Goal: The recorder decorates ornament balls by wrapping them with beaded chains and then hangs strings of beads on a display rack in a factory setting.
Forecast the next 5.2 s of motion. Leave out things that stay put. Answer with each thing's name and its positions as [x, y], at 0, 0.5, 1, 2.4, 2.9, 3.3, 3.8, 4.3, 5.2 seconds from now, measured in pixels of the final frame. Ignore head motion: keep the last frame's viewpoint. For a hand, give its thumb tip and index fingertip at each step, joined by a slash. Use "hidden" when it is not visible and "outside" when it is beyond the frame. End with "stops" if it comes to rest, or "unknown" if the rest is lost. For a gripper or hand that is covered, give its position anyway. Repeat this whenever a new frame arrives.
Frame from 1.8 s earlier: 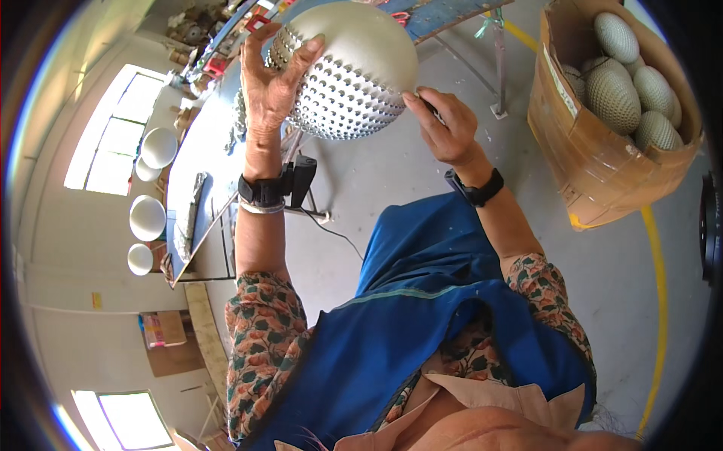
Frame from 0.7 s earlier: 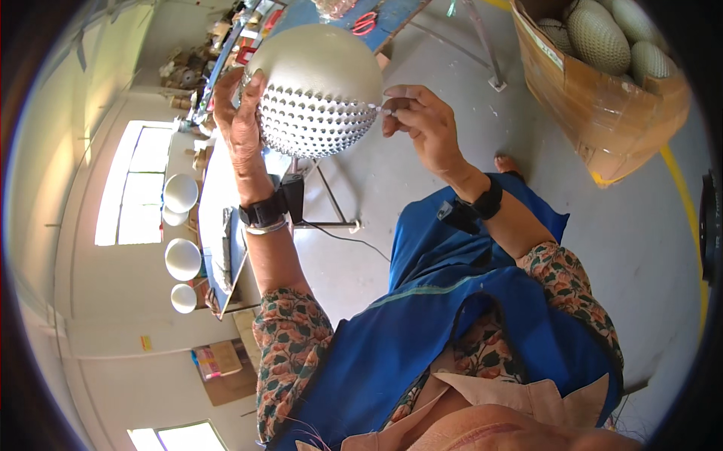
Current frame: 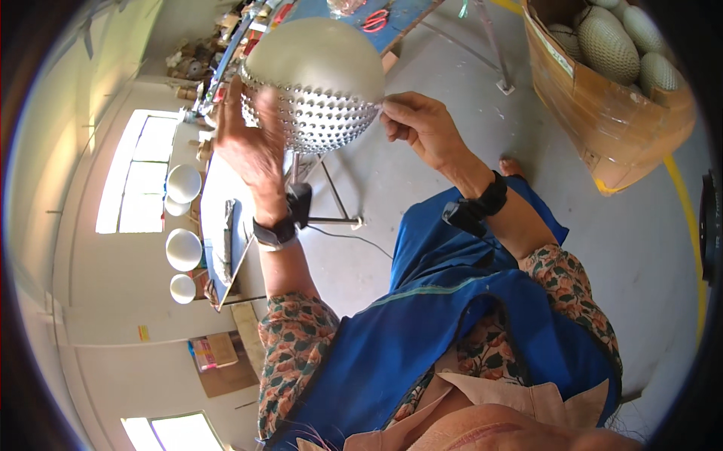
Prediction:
silver bead chain bundle: hidden hidden hidden hidden hidden hidden hidden [260, 153] [207, 162]
half-beaded ornament ball: [314, 85] [308, 85] [310, 84] [315, 76] [293, 68] stops
left hand: [288, 91]/[241, 79] [315, 94]/[240, 72] [325, 95]/[251, 66] [271, 92]/[238, 75] [220, 181]/[224, 163] [237, 213]/[245, 214] [244, 213]/[249, 216] [260, 174]/[263, 181] [189, 146]/[188, 150]
right hand: [391, 105]/[381, 102] [380, 104]/[370, 98] [384, 111]/[386, 93] [392, 74]/[401, 84] [445, 115]/[456, 132] [452, 194]/[457, 191] [460, 207]/[470, 208] [340, 105]/[354, 104] [345, 114]/[360, 111]

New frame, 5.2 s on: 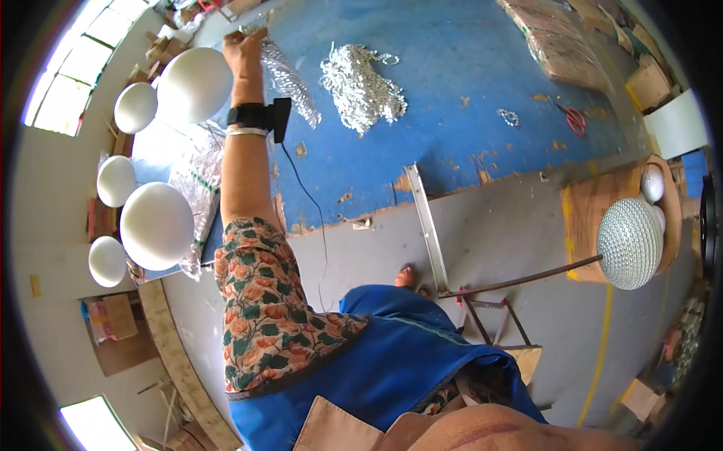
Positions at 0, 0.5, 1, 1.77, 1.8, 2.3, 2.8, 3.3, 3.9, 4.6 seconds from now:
silver bead chain bundle: [287, 79] [332, 291] [432, 365] [349, 376] [349, 378] [389, 406] [412, 411] [417, 428] [430, 408] [399, 435]
left hand: [264, 28]/[245, 33] [304, 270]/[297, 218] [417, 395]/[455, 372] [332, 385]/[341, 381] [332, 389]/[341, 384] [373, 430]/[382, 419] outside/[419, 436] outside/[425, 444] [392, 417]/[455, 406] outside/[456, 443]
right hand: [597, 253]/[598, 252] [488, 354]/[487, 352] [434, 390]/[445, 363] [355, 402]/[367, 381] [353, 404]/[365, 384] [384, 440]/[386, 422] [425, 442]/[436, 428] outside [408, 440]/[420, 436] outside

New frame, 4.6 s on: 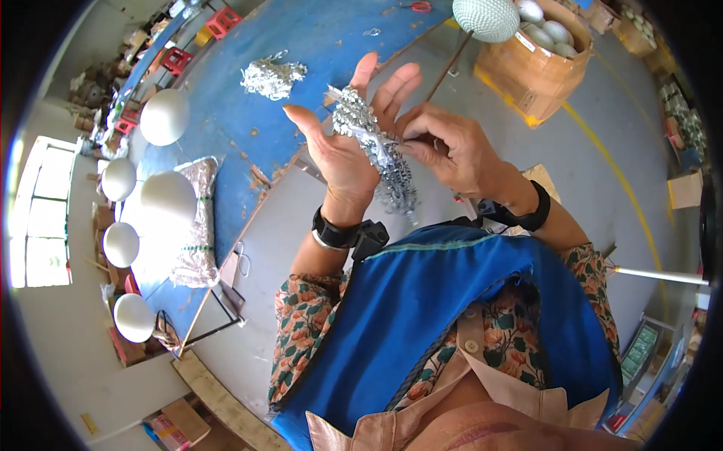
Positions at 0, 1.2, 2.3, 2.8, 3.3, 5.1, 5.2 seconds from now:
silver bead chain bundle: [373, 141] [361, 107] [415, 81] [515, 157] [599, 295] [519, 363] [521, 363]
thin white tie strip: [390, 142] [445, 95] [615, 198] [524, 363] [508, 401] [461, 437] [461, 437]
left hand: [279, 115]/[372, 59] [302, 74]/[352, 58] [369, 33]/[416, 27] [515, 55]/[522, 82] [635, 258]/[628, 273] [524, 364]/[521, 361] [525, 364]/[523, 362]
right hand: [402, 155]/[404, 131] [502, 125]/[489, 115] [639, 247]/[634, 242] [546, 386]/[544, 378] [518, 424]/[518, 418] [456, 379]/[452, 378] [456, 379]/[451, 377]

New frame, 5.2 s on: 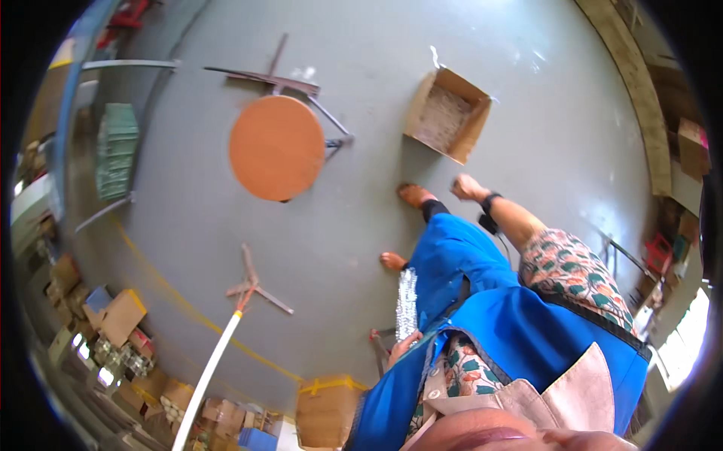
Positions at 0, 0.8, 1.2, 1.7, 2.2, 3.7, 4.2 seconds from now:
silver bead chain bundle: [406, 307] [364, 350] [517, 319] [576, 337] [605, 388] [596, 421] [585, 441]
left hand: [421, 343]/[423, 341] [376, 338]/[375, 344] [518, 325]/[508, 332] [592, 332]/[583, 339] [615, 385]/[606, 389] [616, 425]/[598, 427] outside
right hand: [452, 188]/[458, 190] [491, 306]/[490, 310] [474, 343]/[470, 343] [462, 354]/[458, 354] [531, 398]/[527, 394] [550, 432]/[548, 430] [574, 419]/[574, 424]

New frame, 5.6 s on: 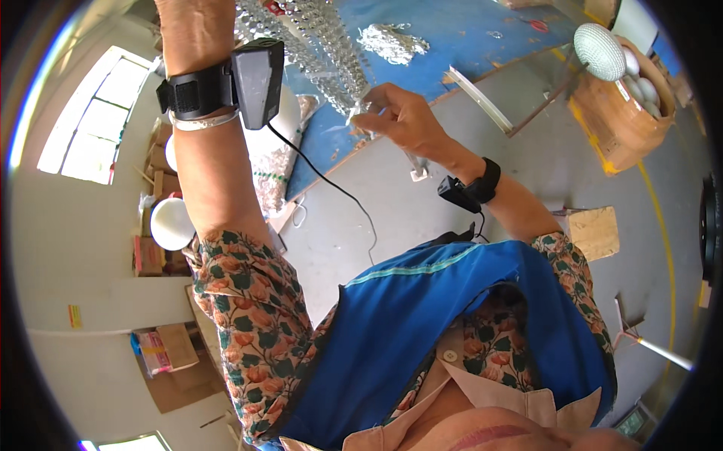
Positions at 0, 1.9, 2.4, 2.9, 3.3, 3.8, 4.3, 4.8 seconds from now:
silver bead chain bundle: [316, 54] [543, 231] [553, 206] [553, 214] [540, 296] [577, 356] hidden [702, 227]

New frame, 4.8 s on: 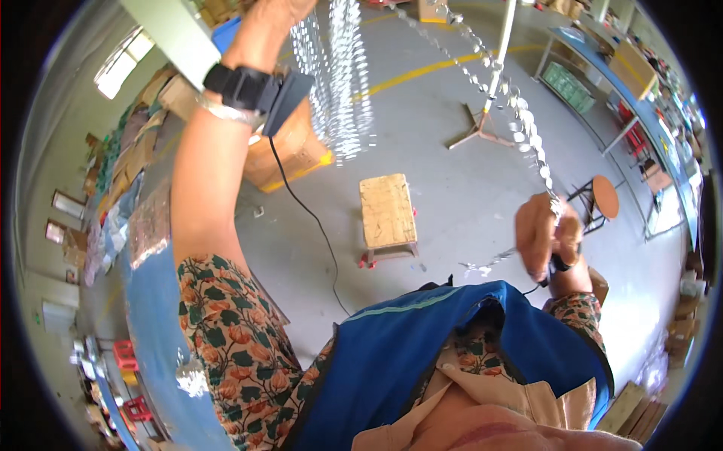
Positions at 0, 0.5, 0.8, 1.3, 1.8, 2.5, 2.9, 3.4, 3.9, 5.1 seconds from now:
silver bead chain bundle: [337, 79] [453, 108] [485, 203] [578, 105] [486, 50] [477, 107] [554, 65] [512, 49] [465, 29] [607, 62]
left hand: outside [416, 49]/[471, 95] [493, 175]/[511, 211] [602, 30]/[609, 28] outside [485, 80]/[490, 127] [516, 19]/[569, 112] outside outside [624, 105]/[618, 126]
right hand: [581, 266]/[540, 265] [613, 31]/[608, 35] [525, 49]/[512, 45] [458, 165]/[459, 162] [521, 138]/[489, 154] [544, 8]/[539, 14] [472, 112]/[474, 121] [472, 141]/[450, 165] [602, 122]/[590, 137] [495, 107]/[499, 115]

